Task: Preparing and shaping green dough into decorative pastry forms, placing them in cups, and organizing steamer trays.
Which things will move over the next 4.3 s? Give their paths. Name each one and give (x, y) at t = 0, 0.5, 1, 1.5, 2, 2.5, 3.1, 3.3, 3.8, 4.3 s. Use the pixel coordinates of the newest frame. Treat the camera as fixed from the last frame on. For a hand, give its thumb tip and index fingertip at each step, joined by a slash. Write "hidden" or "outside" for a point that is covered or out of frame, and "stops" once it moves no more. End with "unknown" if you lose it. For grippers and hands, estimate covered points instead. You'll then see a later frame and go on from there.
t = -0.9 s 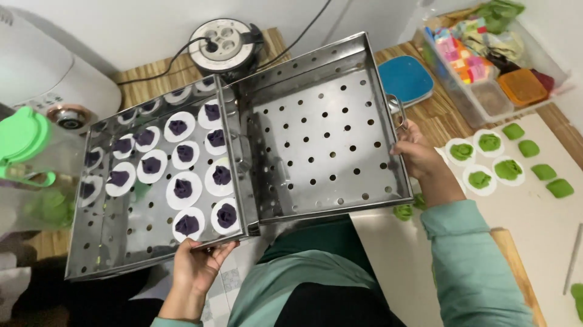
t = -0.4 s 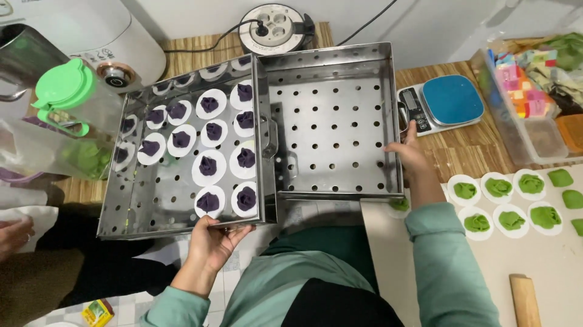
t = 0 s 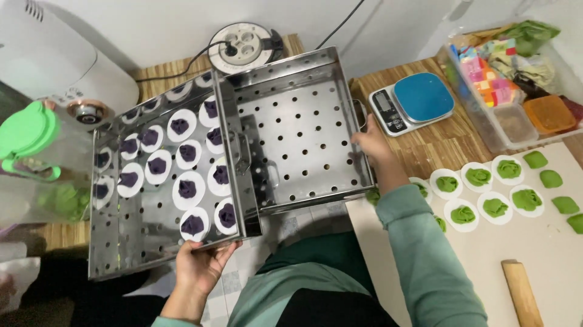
steel steamer tray with purple pastries: (167, 180) (167, 170) (165, 166) (166, 167) (163, 173) (164, 167) (158, 171) (157, 174) (85, 144) outside
empty perforated steel steamer tray: (296, 136) (282, 140) stops
left hand: (203, 245)/(220, 233) (200, 226)/(213, 216) (195, 217)/(222, 220) (193, 230)/(211, 222) (170, 233)/(201, 235) (157, 234)/(167, 237) (158, 246)/(159, 242) (159, 251)/(159, 246) (86, 248)/(93, 241) outside
right hand: (354, 140)/(373, 115) (342, 145)/(354, 123) (316, 168)/(315, 146) (316, 220)/(310, 202) (238, 224)/(257, 185) (216, 195)/(252, 161) (228, 210)/(234, 174) (241, 209)/(241, 175) (232, 218)/(230, 170) (127, 153)/(118, 105)

